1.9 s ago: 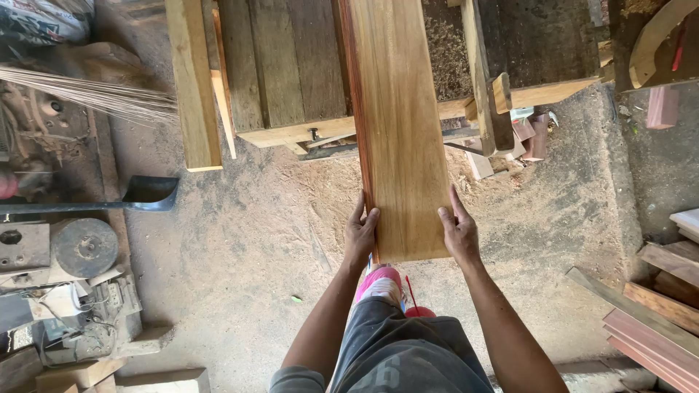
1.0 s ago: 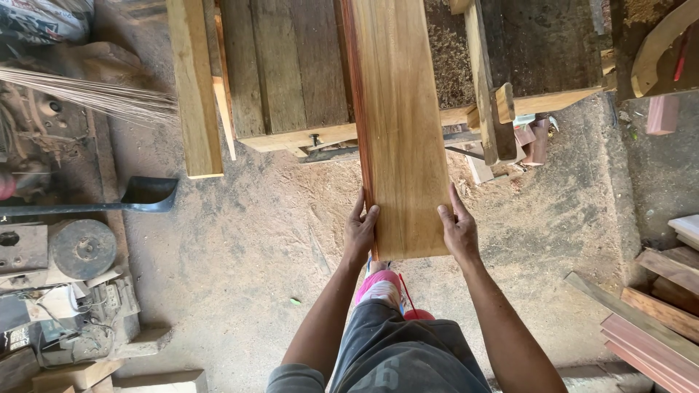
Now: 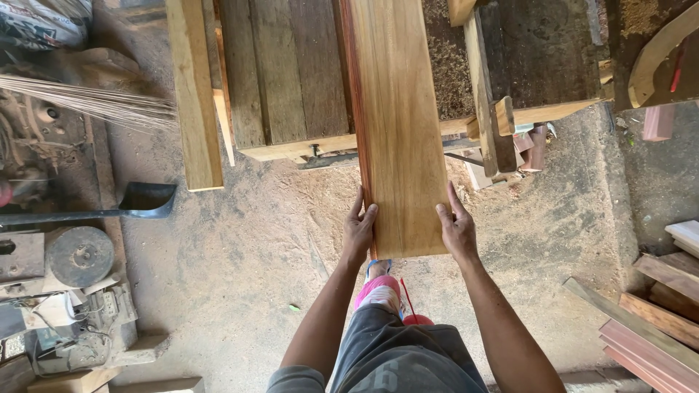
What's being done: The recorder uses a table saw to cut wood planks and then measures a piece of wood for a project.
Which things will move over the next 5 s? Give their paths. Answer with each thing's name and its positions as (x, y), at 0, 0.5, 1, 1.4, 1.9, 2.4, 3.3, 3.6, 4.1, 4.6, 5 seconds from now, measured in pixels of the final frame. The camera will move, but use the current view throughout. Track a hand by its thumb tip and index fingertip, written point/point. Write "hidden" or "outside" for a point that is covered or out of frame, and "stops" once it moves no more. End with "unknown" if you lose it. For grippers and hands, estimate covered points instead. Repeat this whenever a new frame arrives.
wide light wood plank with reddish edge: (395, 123) (396, 122) (394, 117) (388, 96) (389, 106) stops
right hand: (442, 205)/(453, 182) (439, 204)/(450, 181) (435, 207)/(451, 182) (434, 200)/(448, 172) (437, 207)/(450, 182) (436, 206)/(451, 180) (435, 202)/(448, 176) (434, 200)/(448, 176) (434, 198)/(448, 174) (434, 196)/(447, 172) (434, 195)/(446, 169)

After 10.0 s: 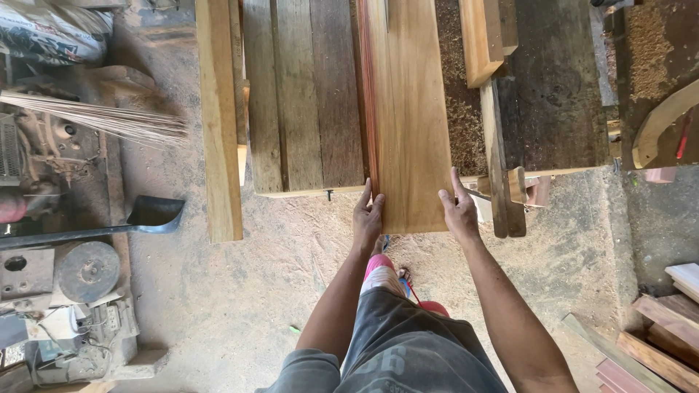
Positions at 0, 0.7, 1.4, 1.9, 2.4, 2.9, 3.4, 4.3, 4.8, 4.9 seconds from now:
left hand: (381, 196)/(367, 179) (382, 194)/(368, 178) (383, 192)/(368, 176) (383, 192)/(370, 176) (385, 193)/(371, 176) (388, 207)/(372, 182) (382, 228)/(375, 183) stops
right hand: (442, 191)/(456, 167) (445, 190)/(458, 165) (445, 187)/(459, 163) (444, 187)/(457, 163) (441, 200)/(458, 175) (425, 227)/(414, 195) (414, 226)/(410, 190) stops

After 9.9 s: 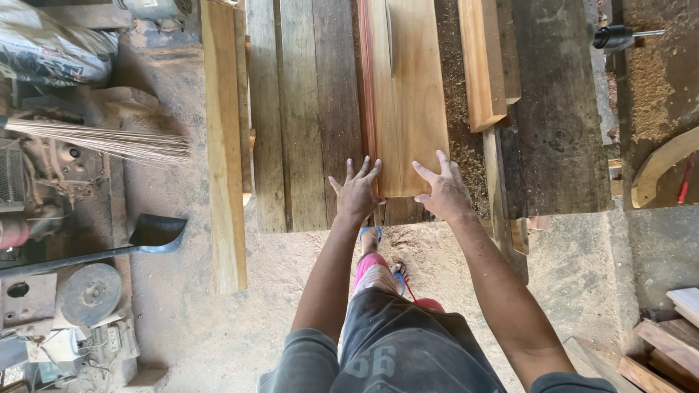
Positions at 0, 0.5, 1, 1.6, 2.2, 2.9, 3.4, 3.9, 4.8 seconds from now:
left hand: (386, 207)/(380, 161) (385, 205)/(380, 158) (384, 202)/(381, 156) (384, 200)/(381, 155) (384, 199)/(381, 153) (385, 196)/(382, 149) (385, 193)/(383, 147) stops
right hand: (416, 201)/(415, 165) (416, 199)/(416, 162) (417, 197)/(415, 161) (417, 196)/(416, 159) (417, 194)/(416, 158) (417, 191)/(416, 154) (418, 189)/(417, 152) stops

